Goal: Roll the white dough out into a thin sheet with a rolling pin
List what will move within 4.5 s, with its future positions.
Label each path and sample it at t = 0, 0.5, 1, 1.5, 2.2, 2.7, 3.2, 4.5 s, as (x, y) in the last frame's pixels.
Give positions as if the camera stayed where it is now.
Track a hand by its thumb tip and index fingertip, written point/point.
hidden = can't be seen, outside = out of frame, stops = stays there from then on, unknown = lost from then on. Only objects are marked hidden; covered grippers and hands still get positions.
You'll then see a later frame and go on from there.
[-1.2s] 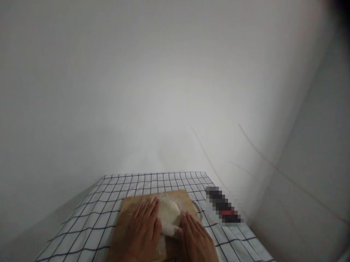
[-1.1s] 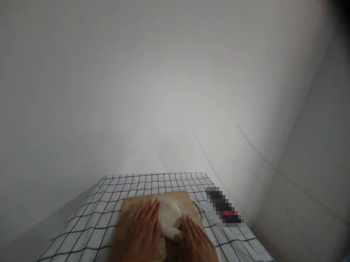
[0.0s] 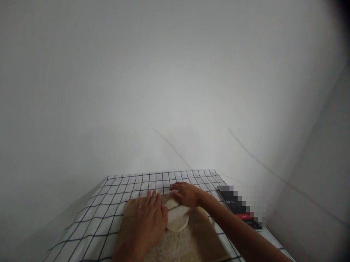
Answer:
pale wooden rolling pin: (174, 214) (177, 222) (177, 236) (173, 239) (185, 216) (186, 176) (185, 177) (173, 211)
flat round of white dough: (176, 216) (176, 216) (176, 216) (176, 216) (176, 216) (178, 221) (167, 215) (173, 219)
left hand: (162, 210)/(164, 204) (171, 215)/(171, 200) (167, 231)/(171, 208) (166, 240)/(169, 215) (145, 221)/(149, 215) (176, 220)/(174, 205) (163, 208)/(164, 197) (161, 206)/(164, 196)
right hand: (171, 193)/(169, 193) (187, 206)/(181, 195) (188, 242)/(187, 218) (181, 251)/(181, 224) (199, 236)/(197, 240) (183, 186)/(189, 195) (184, 192)/(189, 201) (187, 197)/(184, 199)

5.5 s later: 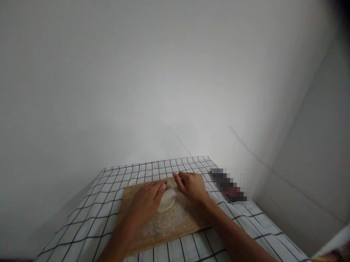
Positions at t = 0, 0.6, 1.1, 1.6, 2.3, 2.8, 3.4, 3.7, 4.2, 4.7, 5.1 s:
pale wooden rolling pin: (167, 195) (168, 197) (168, 197) (169, 196) (173, 201) (168, 185) (172, 201) (168, 198) (169, 195) (171, 204) (170, 200)
left hand: (164, 185)/(170, 183) (161, 184)/(160, 181) (162, 186)/(164, 182) (164, 185)/(167, 185) (165, 196)/(162, 184) (160, 190)/(161, 180) (165, 198)/(166, 184) (160, 191)/(163, 182) (160, 189)/(159, 178) (161, 199)/(161, 181) (160, 196)/(161, 180)
right hand: (173, 175)/(179, 185) (180, 181)/(178, 185) (179, 181)/(174, 175) (178, 177)/(174, 172) (183, 191)/(179, 184) (174, 181)/(172, 180) (179, 189)/(177, 185) (177, 183)/(178, 185) (177, 179)/(174, 177) (182, 192)/(179, 189) (180, 187)/(178, 185)

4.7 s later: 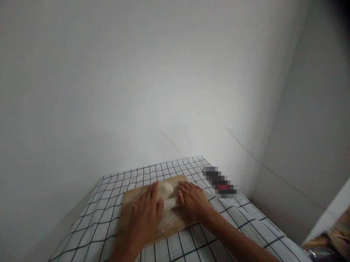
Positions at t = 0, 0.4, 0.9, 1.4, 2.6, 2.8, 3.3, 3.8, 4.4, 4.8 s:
pale wooden rolling pin: (169, 204) (168, 200) (169, 208) (167, 196) (168, 200) (165, 195) (168, 194) (173, 202) (168, 194) (166, 191)
left hand: (159, 200)/(158, 183) (159, 197)/(158, 182) (162, 207)/(160, 188) (157, 193)/(156, 184) (158, 196)/(159, 186) (159, 187)/(161, 186) (159, 190)/(159, 180) (165, 203)/(164, 188) (159, 192)/(163, 183) (162, 184)/(164, 177)
right hand: (179, 191)/(176, 190) (177, 187)/(174, 186) (179, 196)/(176, 194) (173, 179)/(170, 180) (174, 184)/(176, 188) (170, 178)/(173, 182) (171, 176)/(171, 178) (179, 189)/(177, 188) (174, 177)/(177, 181) (174, 174)/(175, 177)

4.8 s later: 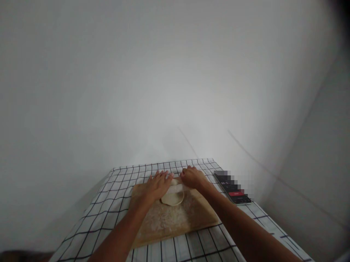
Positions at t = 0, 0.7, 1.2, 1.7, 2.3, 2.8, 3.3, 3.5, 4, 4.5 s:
pale wooden rolling pin: (174, 189) (174, 202) (165, 225) (167, 206) (168, 197) (170, 198) (171, 203) (171, 206) (171, 209) (168, 196)
left hand: (170, 182)/(172, 175) (167, 196)/(170, 187) (174, 187)/(176, 177) (169, 178)/(166, 182) (159, 182)/(159, 184) (159, 184)/(159, 176) (161, 194)/(161, 186) (162, 201)/(160, 190) (163, 207)/(161, 193) (164, 185)/(166, 187)
right hand: (183, 173)/(184, 176) (185, 193)/(187, 196) (184, 199)/(187, 212) (189, 191)/(189, 204) (177, 181)/(183, 188) (180, 185)/(177, 186) (181, 193)/(178, 190) (181, 197)/(179, 190) (180, 202)/(178, 191) (173, 177)/(174, 178)

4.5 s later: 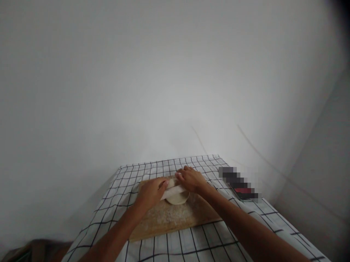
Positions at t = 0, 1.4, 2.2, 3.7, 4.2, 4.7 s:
left hand: (168, 181)/(170, 183) (166, 190)/(165, 179) (161, 179)/(162, 174) (163, 183)/(165, 178) (165, 178)/(162, 172) (169, 186)/(165, 178)
right hand: (177, 174)/(178, 175) (181, 182)/(183, 185) (180, 180)/(183, 182) (184, 175)/(187, 180) (181, 171)/(179, 172) (188, 180)/(186, 181)

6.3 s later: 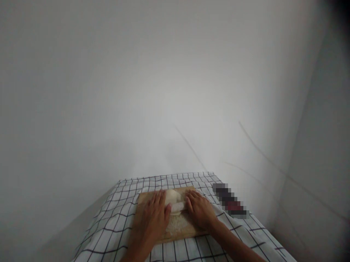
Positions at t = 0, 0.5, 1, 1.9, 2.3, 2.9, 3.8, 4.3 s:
pale wooden rolling pin: (176, 207) (177, 211) (174, 199) (176, 208) (176, 217) (171, 201) (173, 206) (174, 205)
left hand: (168, 205)/(167, 192) (169, 210)/(167, 195) (168, 192)/(164, 185) (170, 206)/(164, 193) (171, 226)/(166, 203) (165, 200)/(163, 192) (172, 208)/(166, 192) (171, 208)/(165, 194)
right hand: (187, 198)/(184, 198) (188, 204)/(184, 202) (181, 186)/(181, 189) (187, 205)/(185, 200) (189, 221)/(185, 208) (175, 184)/(174, 185) (185, 195)/(183, 194) (180, 191)/(178, 189)

